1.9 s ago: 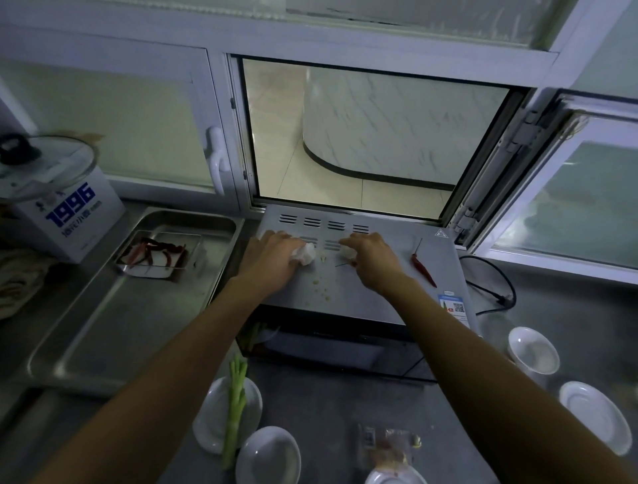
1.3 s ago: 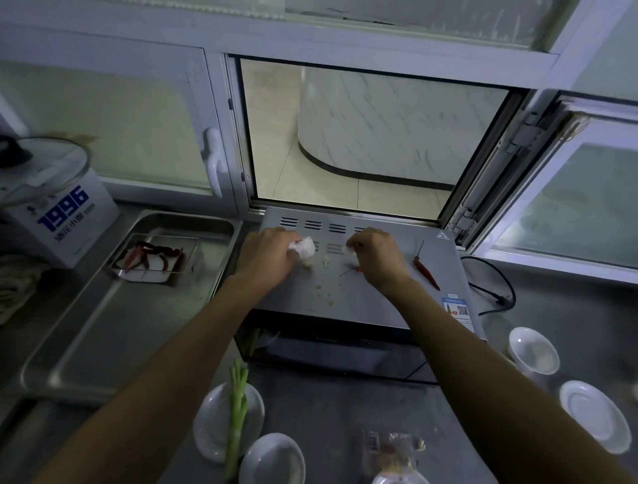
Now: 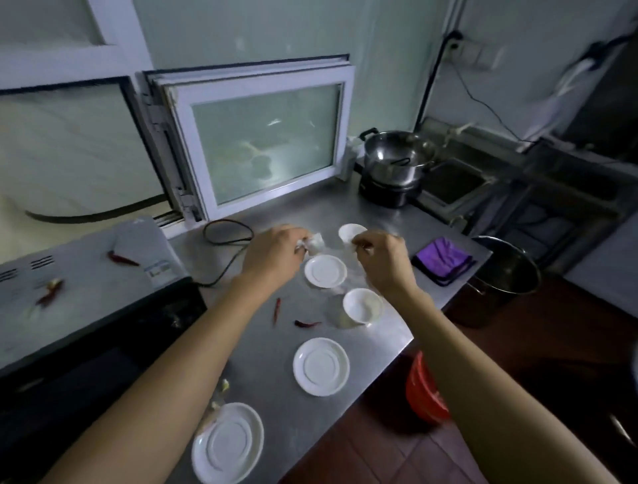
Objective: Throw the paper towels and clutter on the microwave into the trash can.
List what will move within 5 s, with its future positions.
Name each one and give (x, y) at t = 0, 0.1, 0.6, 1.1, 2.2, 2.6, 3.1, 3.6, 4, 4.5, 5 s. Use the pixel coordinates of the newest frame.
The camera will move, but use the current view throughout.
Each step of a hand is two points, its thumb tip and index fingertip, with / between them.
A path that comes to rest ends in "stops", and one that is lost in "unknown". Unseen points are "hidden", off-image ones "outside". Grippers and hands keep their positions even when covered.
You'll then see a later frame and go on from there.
larger crumpled white paper towel: (312, 244) (344, 247) (462, 282) (491, 295) (452, 377) (428, 397) (442, 400) stops
smaller crumpled white paper towel: (357, 247) (380, 249) (491, 298) (511, 320) (480, 402) (454, 419) (450, 398) stops
left hand: (302, 248)/(312, 238) (343, 252)/(351, 245) (487, 281)/(496, 277) (511, 274)/(519, 272) (488, 349)/(488, 348) (457, 373)/(457, 372) (467, 366)/(464, 363) (489, 338)/(485, 334) (528, 279)/(522, 272) (512, 230)/(500, 220) (414, 253)/(396, 237)
right hand: (366, 251)/(353, 245) (404, 261)/(393, 255) (534, 303)/(526, 296) (542, 304)/(539, 302) (514, 374)/(510, 368) (482, 394)/(479, 391) (485, 382)/(481, 379) (512, 355)/(506, 349) (555, 292)/(548, 285) (539, 227)/(529, 216) (445, 228)/(431, 212)

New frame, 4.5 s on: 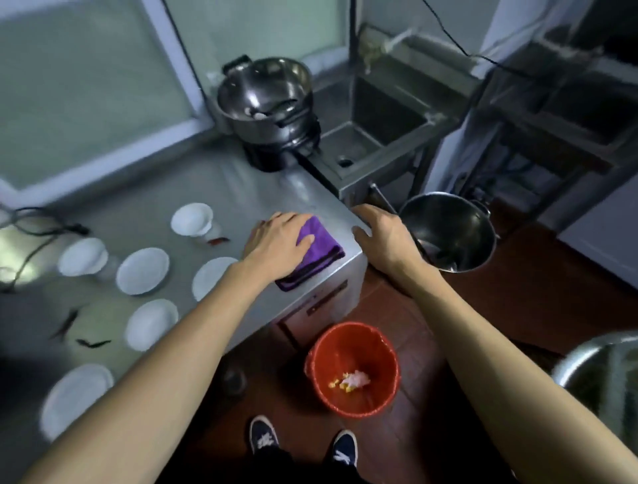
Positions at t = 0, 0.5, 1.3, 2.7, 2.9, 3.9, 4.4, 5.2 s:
left hand: (310, 234)/(307, 214) (11, 320)/outside outside outside outside outside outside outside
right hand: (356, 228)/(352, 208) (96, 266)/(87, 237) outside outside outside outside outside outside

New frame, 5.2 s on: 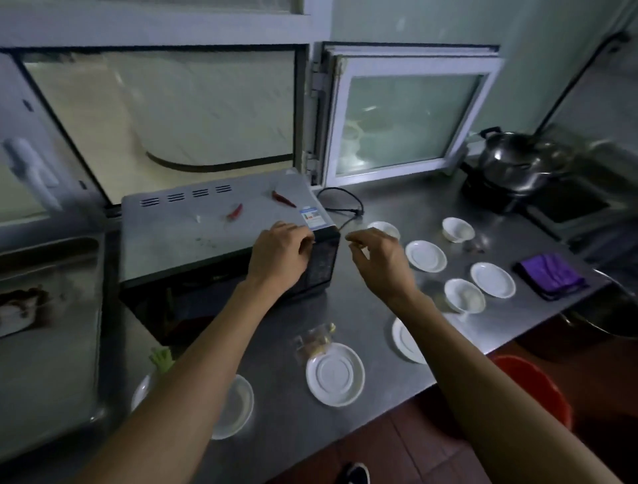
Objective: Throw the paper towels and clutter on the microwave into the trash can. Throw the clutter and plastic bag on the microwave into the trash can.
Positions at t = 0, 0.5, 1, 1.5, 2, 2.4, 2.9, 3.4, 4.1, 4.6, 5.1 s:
small pale food scrap: (312, 240) (553, 296) outside outside outside (599, 374) (576, 388) hidden hidden hidden hidden
small yellowish food scrap: (440, 272) (600, 325) (633, 350) outside outside (623, 399) (598, 405) hidden hidden hidden hidden
left hand: (307, 245)/(308, 240) (546, 299)/(550, 298) outside outside outside (603, 375)/(605, 374) (577, 386)/(578, 387) (583, 382)/(580, 380) outside (622, 272)/(609, 258) (514, 295)/(494, 276)
right hand: (357, 246)/(349, 238) (607, 329)/(597, 316) outside outside outside (628, 401)/(614, 394) (601, 404)/(590, 400) (612, 407)/(599, 402) outside outside (553, 287)/(539, 273)

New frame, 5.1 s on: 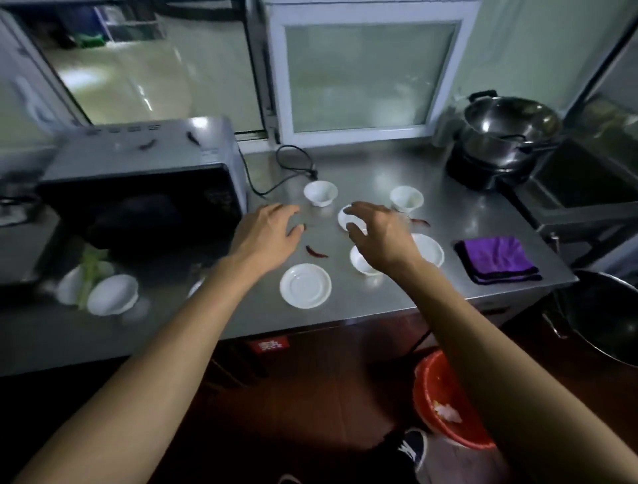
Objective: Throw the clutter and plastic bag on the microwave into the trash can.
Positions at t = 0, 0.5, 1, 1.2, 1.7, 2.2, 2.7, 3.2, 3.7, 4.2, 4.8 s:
thin pale food scrap: hidden (113, 146) (113, 146) (113, 146) (113, 146) (113, 146) (109, 147) (116, 141) (166, 182) (220, 225) (238, 267)
left hand: (301, 223)/(297, 207) (157, 221)/(150, 207) (122, 180)/(115, 170) (104, 179)/(98, 171) (76, 166)/(76, 158) (77, 161)/(82, 154) (73, 152)/(78, 150) (76, 151)/(82, 145) (118, 163)/(125, 160) (179, 219)/(184, 215) (205, 277)/(210, 257)
right hand: (351, 225)/(348, 211) (216, 194)/(212, 182) (188, 162)/(182, 156) (167, 159)/(161, 153) (119, 156)/(117, 147) (113, 156)/(113, 146) (112, 145)/(115, 149) (118, 140)/(113, 139) (156, 163)/(152, 158) (216, 219)/(210, 213) (235, 262)/(228, 258)

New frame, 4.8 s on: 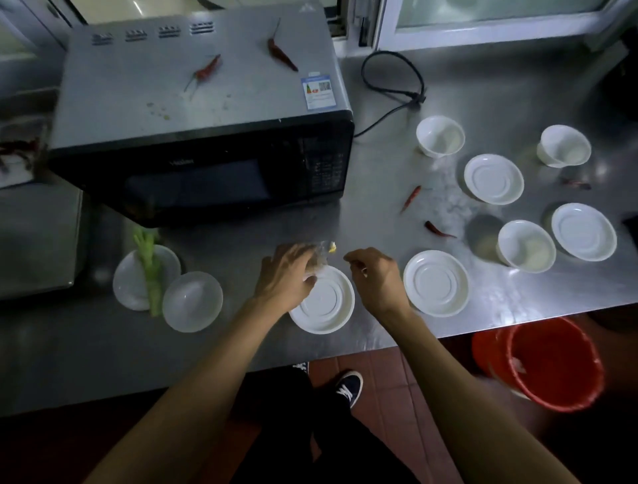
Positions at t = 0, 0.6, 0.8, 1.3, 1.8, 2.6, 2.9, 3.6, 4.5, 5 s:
thin pale food scrap: (364, 270) (358, 276) (358, 278) (354, 276) (420, 274) hidden hidden hidden hidden hidden
small clear plastic bag: (315, 256) (321, 256) (320, 256) (316, 256) (372, 234) outside outside outside (543, 368) (530, 353)
left hand: (313, 278)/(315, 248) (313, 272)/(325, 249) (311, 268)/(322, 251) (302, 253)/(311, 245) (352, 226)/(368, 223) outside outside outside (590, 365)/(590, 367) (564, 358)/(567, 355)
right hand: (359, 264)/(348, 256) (353, 269)/(344, 261) (353, 273)/(344, 264) (350, 269)/(341, 260) (415, 262)/(408, 251) outside outside outside (602, 391)/(592, 380) (574, 384)/(568, 376)

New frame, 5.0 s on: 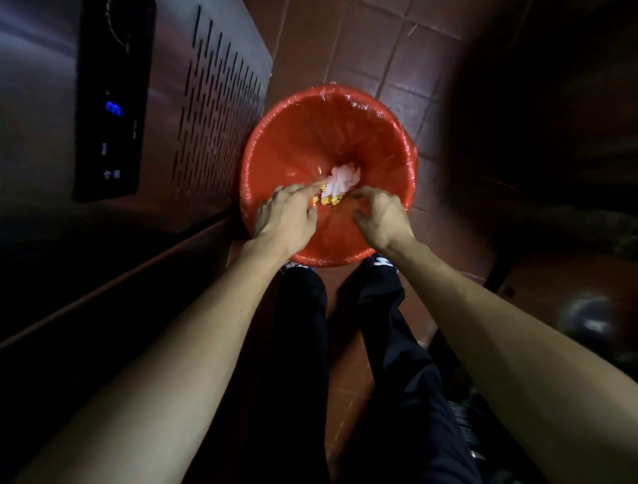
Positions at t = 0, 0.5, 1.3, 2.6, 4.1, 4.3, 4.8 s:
right hand: (361, 212)/(353, 196) (369, 206)/(363, 179) unknown

